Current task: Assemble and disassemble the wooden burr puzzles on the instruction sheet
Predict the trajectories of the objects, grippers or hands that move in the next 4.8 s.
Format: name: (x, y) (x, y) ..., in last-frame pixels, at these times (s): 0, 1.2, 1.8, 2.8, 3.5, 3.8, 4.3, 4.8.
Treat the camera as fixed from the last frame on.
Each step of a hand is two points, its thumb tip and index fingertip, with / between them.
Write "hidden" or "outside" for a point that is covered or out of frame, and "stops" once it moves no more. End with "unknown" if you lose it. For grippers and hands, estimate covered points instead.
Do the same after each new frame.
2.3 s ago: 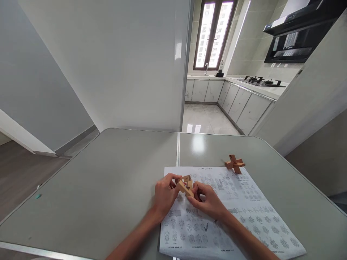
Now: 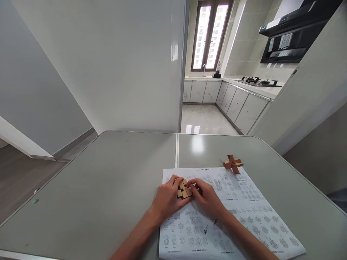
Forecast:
light wooden notched bar: (180, 191) (169, 180) (169, 179) (168, 177) stops
light wooden notched bar: (184, 190) (172, 178) (173, 178) (172, 175) stops
light wooden notched bar: (188, 188) (176, 177) stops
brown slotted wooden plank: (233, 164) (233, 164) (233, 164) (233, 163) (238, 168) (239, 167) (238, 166) (216, 161)
brown slotted wooden plank: (233, 164) (233, 164) (233, 164) (233, 162) (238, 169) (239, 169) (236, 164) (218, 159)
brown slotted wooden plank: (233, 164) (233, 164) (233, 164) (234, 163) (239, 166) (240, 165) (239, 167) (216, 162)
left hand: (192, 198)/(186, 182) (179, 182)/(170, 167) (179, 183)/(171, 167) (182, 183)/(173, 168) (182, 184)/(180, 174) (181, 183)/(180, 175) (182, 184)/(180, 176) (180, 183)/(181, 179)
right hand: (192, 185)/(188, 188) (193, 185)/(191, 186) (194, 184)/(192, 185) (228, 161)/(225, 164) (222, 163)/(220, 166) (223, 163)/(227, 158) (215, 167)/(230, 157) (219, 165)/(217, 165)

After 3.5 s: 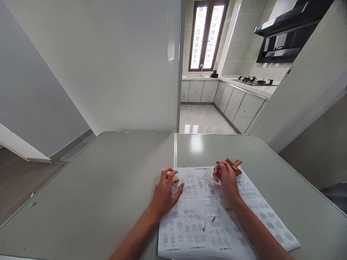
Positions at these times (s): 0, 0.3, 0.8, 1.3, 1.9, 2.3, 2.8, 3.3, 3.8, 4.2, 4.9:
brown slotted wooden plank: (235, 166) (236, 165) (234, 165) (213, 160) (189, 182) (186, 193) (184, 189) stops
brown slotted wooden plank: (235, 168) (236, 168) (233, 163) (215, 158) (191, 183) (189, 189) (187, 185) stops
brown slotted wooden plank: (236, 165) (237, 164) (236, 166) (213, 161) (190, 185) (189, 196) (188, 193) (188, 194) (190, 194) stops
left hand: (181, 184)/(178, 174) (180, 183)/(178, 175) (180, 183)/(178, 176) (178, 182)/(180, 178) (192, 201)/(182, 173) (193, 212)/(191, 181) (193, 206)/(187, 177) (195, 206)/(187, 175) (197, 206)/(189, 178) (196, 207)/(188, 177) (197, 211)/(189, 177)
right hand: (219, 162)/(218, 165) (220, 162)/(224, 157) (213, 166)/(227, 156) (217, 164)/(214, 164) (201, 183)/(202, 194) (199, 191)/(203, 203) (194, 186)/(192, 185) (193, 182)/(190, 185) stops

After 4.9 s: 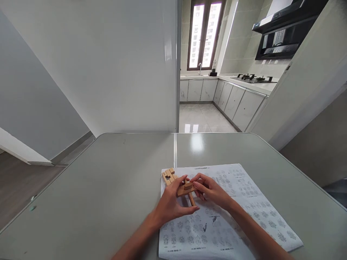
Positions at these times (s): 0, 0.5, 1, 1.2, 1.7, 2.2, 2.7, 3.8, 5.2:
brown slotted wooden plank: (186, 189) (196, 169) (194, 174) (193, 175) (193, 174) (193, 174) (193, 174) (187, 175) (191, 172)
brown slotted wooden plank: (191, 197) (190, 198) (191, 197) (189, 196) (183, 191) (184, 191) (185, 195) (181, 192) (181, 192)
left hand: (198, 211)/(189, 177) (198, 212)/(190, 181) (197, 210)/(188, 177) (196, 207)/(188, 177) (183, 191)/(186, 177) (186, 191)/(184, 175) (185, 194)/(184, 174) (189, 188)/(182, 198) (189, 191)/(182, 197)
right hand: (195, 181)/(192, 185) (205, 169)/(202, 170) (202, 172)/(200, 175) (201, 174)/(199, 176) (198, 176)/(198, 173) (188, 198)/(182, 185) (189, 194)/(183, 184) (196, 180)/(192, 178) (197, 177)/(195, 175)

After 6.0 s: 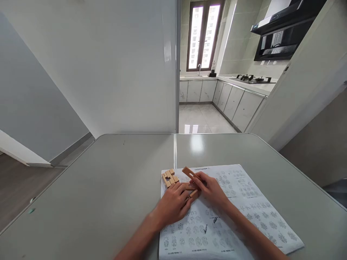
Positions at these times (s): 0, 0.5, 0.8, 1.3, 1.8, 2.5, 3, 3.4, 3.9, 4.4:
brown slotted wooden plank: (191, 174) (192, 178) (192, 182) (192, 183) (193, 190) (185, 188) (177, 188) stops
brown slotted wooden plank: (194, 194) (194, 194) (194, 195) (194, 202) (194, 209) (189, 205) (185, 204) stops
brown slotted wooden plank: (189, 188) (189, 189) (191, 189) (192, 192) (193, 200) (187, 196) (180, 196) stops
left hand: (190, 200)/(188, 203) (191, 198)/(187, 196) (191, 197)/(187, 194) (194, 205)/(190, 191) (197, 218)/(193, 188) (192, 208)/(188, 185) (170, 175)/(169, 172) (160, 170)/(161, 170) stops
right hand: (195, 177)/(193, 181) (198, 177)/(196, 181) (197, 180)/(192, 181) (197, 183)/(190, 182) (197, 182)/(191, 183) (194, 187)/(190, 185) (197, 181)/(193, 183) (197, 181)/(193, 183) (197, 182)/(194, 186) (198, 183)/(196, 189)

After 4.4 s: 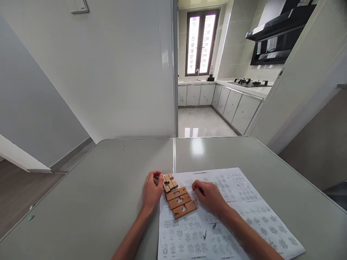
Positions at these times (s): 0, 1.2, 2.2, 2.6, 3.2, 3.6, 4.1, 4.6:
light wooden notched bar: (166, 184) (166, 184) (164, 182) (164, 181) (163, 180) (162, 179) (178, 193) (178, 195)
light wooden notched bar: (170, 182) (170, 183) (168, 180) (168, 180) (167, 178) (167, 177) (182, 192) (183, 193)
light wooden notched bar: (173, 181) (174, 181) (171, 178) (171, 177) (170, 177) (171, 176) (187, 190) (188, 192)
left hand: (162, 174)/(162, 175) (177, 187)/(170, 175) (174, 182)/(167, 173) (174, 183)/(167, 173) (174, 182)/(165, 172) (174, 181)/(165, 170) (189, 202)/(185, 182) (190, 211)/(184, 184)
right hand: (198, 187)/(195, 193) (197, 187)/(194, 192) (197, 187)/(193, 192) (196, 186)/(193, 192) (196, 187)/(193, 192) (196, 187)/(193, 192) (192, 183)/(190, 183) (191, 188)/(189, 185)

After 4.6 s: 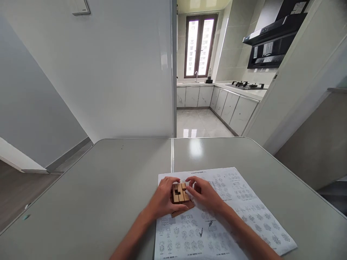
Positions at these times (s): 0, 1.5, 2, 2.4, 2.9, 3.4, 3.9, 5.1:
light wooden notched bar: (176, 194) (173, 181) (173, 180) (174, 180) (181, 186) (190, 177) (183, 176) (184, 181)
light wooden notched bar: (185, 191) (189, 177) (190, 177) (187, 182) (180, 203) (184, 189) (189, 177) (185, 182)
left hand: (187, 209)/(182, 183) (181, 188)/(175, 170) (180, 186)/(173, 172) (182, 188)/(175, 173) (187, 200)/(184, 179) (171, 177)/(180, 199) (177, 182)/(180, 193) (186, 192)/(182, 174)
right hand: (188, 187)/(186, 184) (192, 182)/(187, 180) (197, 182)/(192, 176) (195, 187)/(190, 186) (184, 209)/(184, 199) (187, 194)/(189, 188) (188, 184)/(186, 180) (191, 185)/(190, 184)

